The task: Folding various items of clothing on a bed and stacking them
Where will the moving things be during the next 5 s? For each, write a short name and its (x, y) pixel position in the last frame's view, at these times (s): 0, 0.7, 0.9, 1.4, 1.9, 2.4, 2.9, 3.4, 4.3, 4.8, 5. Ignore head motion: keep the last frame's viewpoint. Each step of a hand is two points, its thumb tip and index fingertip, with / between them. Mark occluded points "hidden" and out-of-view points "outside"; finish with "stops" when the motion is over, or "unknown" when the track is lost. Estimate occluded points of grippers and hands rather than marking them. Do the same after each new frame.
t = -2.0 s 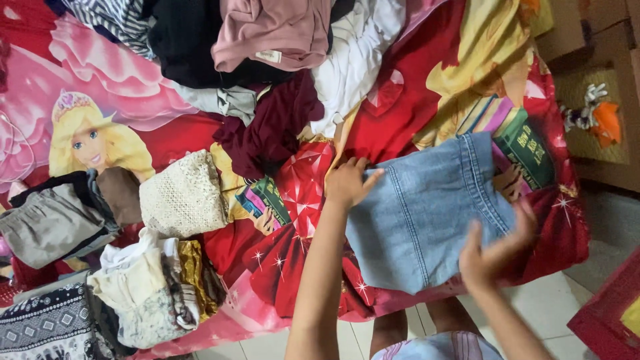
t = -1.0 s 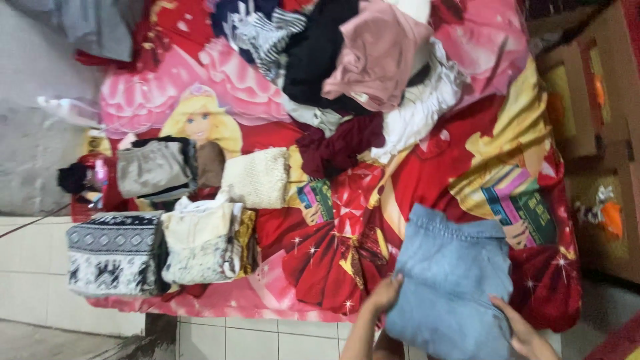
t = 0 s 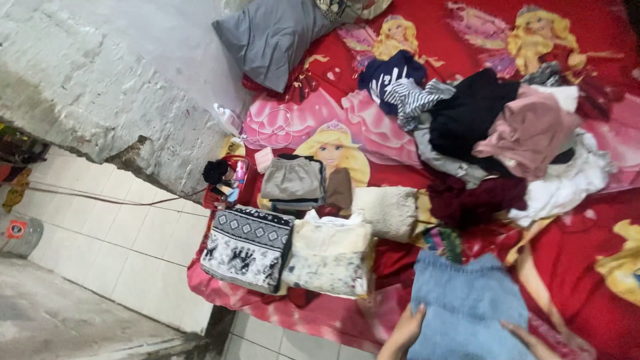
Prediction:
light blue denim garment: (467, 310) (386, 158) (384, 164) (380, 171) (375, 139) (380, 153) (379, 146) stops
maroon buttoned top: (475, 198) (475, 198) (475, 198) (475, 198) (475, 198) (475, 198) (475, 198) (472, 182) (480, 211) (479, 220) (475, 199)
left hand: (422, 304)/(422, 298) (357, 169)/(359, 169) (357, 180)/(360, 181) (359, 189)/(362, 198) (354, 164)/(358, 172) (361, 182)/(355, 185) (441, 195)/(437, 181) (447, 203)/(446, 190) (385, 191)/(388, 186) (483, 194)/(493, 183) (470, 150)/(481, 136)
right hand: outside/(517, 323) (414, 176)/(415, 185) (407, 180)/(408, 187) (405, 197)/(416, 208) (399, 160)/(402, 169) (411, 174)/(420, 170) (470, 197)/(491, 185) (475, 199)/(486, 194) (557, 224)/(552, 208) (499, 199)/(510, 172) (483, 206)/(529, 183)

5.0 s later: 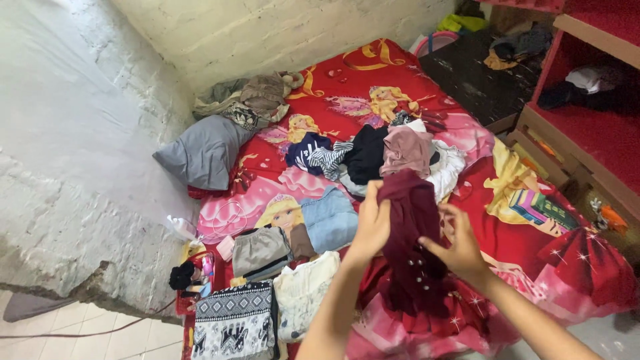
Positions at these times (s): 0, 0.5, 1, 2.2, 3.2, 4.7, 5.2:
maroon buttoned top: (412, 235) (379, 216) (387, 182) (379, 212) (421, 208) (495, 252) (488, 253)
left hand: (386, 199)/(387, 185) (333, 174)/(320, 164) (305, 168)/(305, 154) (316, 156)/(308, 155) (358, 133)/(350, 140) (469, 252)/(464, 250) (474, 252)/(470, 252)
right hand: (423, 239)/(441, 207) (442, 184)/(449, 187) (448, 111)/(446, 119) (425, 150)/(428, 148) (486, 152)/(480, 142) (505, 259)/(502, 254) (497, 268)/(501, 269)

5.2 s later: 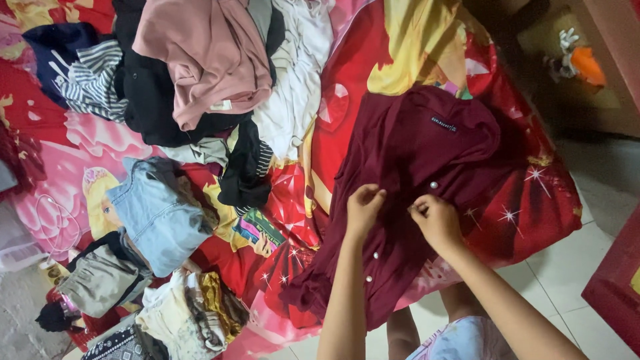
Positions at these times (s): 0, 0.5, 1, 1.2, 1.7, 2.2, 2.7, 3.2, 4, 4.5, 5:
maroon buttoned top: (400, 190) (402, 190) (398, 187) (398, 187) (394, 183) (392, 178) (392, 178) (394, 190) (412, 216) (334, 283) (112, 232)
left hand: (383, 191)/(380, 188) (392, 184)/(387, 180) (401, 185)/(397, 181) (392, 187)/(392, 185) (401, 182)/(398, 179) (399, 184)/(398, 178) (400, 181)/(399, 178) (386, 169)/(386, 162) (371, 152)/(365, 138) (240, 234)/(194, 175) outside
right hand: (410, 208)/(416, 206) (432, 183)/(442, 173) (413, 184)/(418, 177) (422, 182)/(429, 175) (409, 182)/(410, 180) (409, 183)/(409, 178) (409, 179)/(408, 179) (448, 169)/(453, 159) (508, 189)/(514, 145) (478, 219)/(463, 152) unknown

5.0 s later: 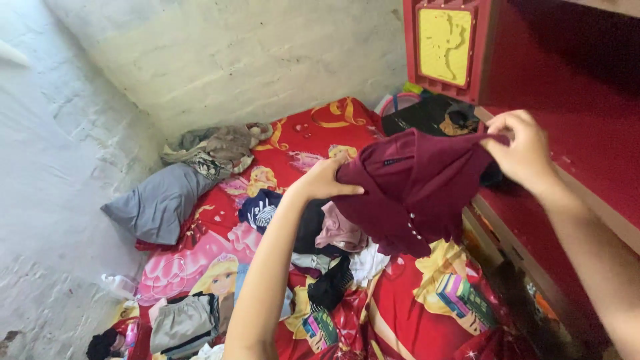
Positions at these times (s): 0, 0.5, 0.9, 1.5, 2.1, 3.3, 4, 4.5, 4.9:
maroon buttoned top: (412, 190) (405, 205) (408, 204) (444, 195) (446, 272) (428, 308) (416, 310) stops
left hand: (358, 191)/(349, 165) (330, 150)/(317, 142) (339, 154)/(336, 160) (396, 155)/(371, 149) (351, 230)/(350, 228) outside outside outside outside
right hand: (484, 140)/(492, 136) (447, 117)/(449, 111) (440, 118)/(449, 116) (499, 127)/(508, 128) (417, 320)/(423, 319) outside (517, 338)/(511, 328) (533, 342)/(530, 340) (561, 351)/(563, 356)

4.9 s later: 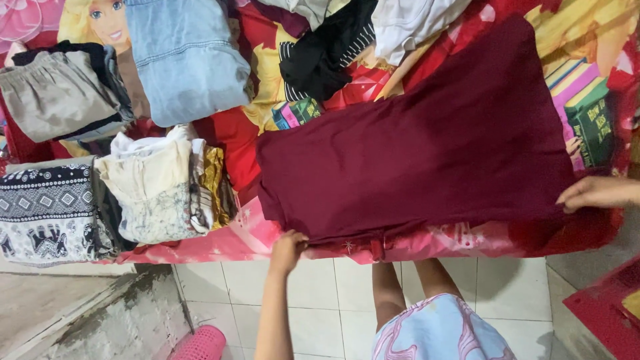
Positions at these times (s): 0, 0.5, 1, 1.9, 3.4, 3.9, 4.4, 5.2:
maroon buttoned top: (420, 152) (415, 150) (401, 158) (410, 177) (424, 169) (423, 178) (430, 177) (432, 166)
left hand: (302, 244)/(304, 239) (290, 221)/(287, 214) (260, 155)/(254, 146) (270, 205)/(268, 194) (269, 174)/(261, 163) (283, 170)/(275, 154) (286, 175)/(281, 165) (305, 148)/(299, 134)
right hand: (564, 208)/(559, 208) (554, 158)/(564, 152) (508, 86)/(514, 62) (552, 146)/(555, 141) unknown

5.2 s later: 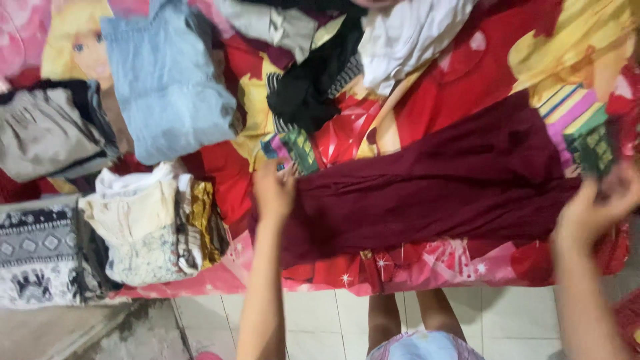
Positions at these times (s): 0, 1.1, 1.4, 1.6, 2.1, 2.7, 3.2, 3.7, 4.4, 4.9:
maroon buttoned top: (425, 190) (377, 206) (377, 205) (380, 203) (379, 196) (378, 201) (365, 196) (383, 204) (319, 233) (306, 232)
left hand: (295, 176)/(288, 162) (371, 161)/(391, 155) (428, 146)/(404, 135) (431, 134)/(412, 129) (423, 132)/(418, 110) (445, 194)/(471, 170) (434, 185)/(441, 173) (436, 138)/(450, 128) (265, 207)/(272, 199) (246, 211)/(252, 201)
right hand: (583, 186)/(614, 171) (425, 258)/(427, 244) (466, 225)/(499, 219) (456, 229)/(448, 241) (460, 238)/(467, 235) (470, 239)/(475, 241) (431, 231)/(425, 229) (458, 225)/(483, 219) (304, 292)/(300, 288) (284, 294)/(273, 279)

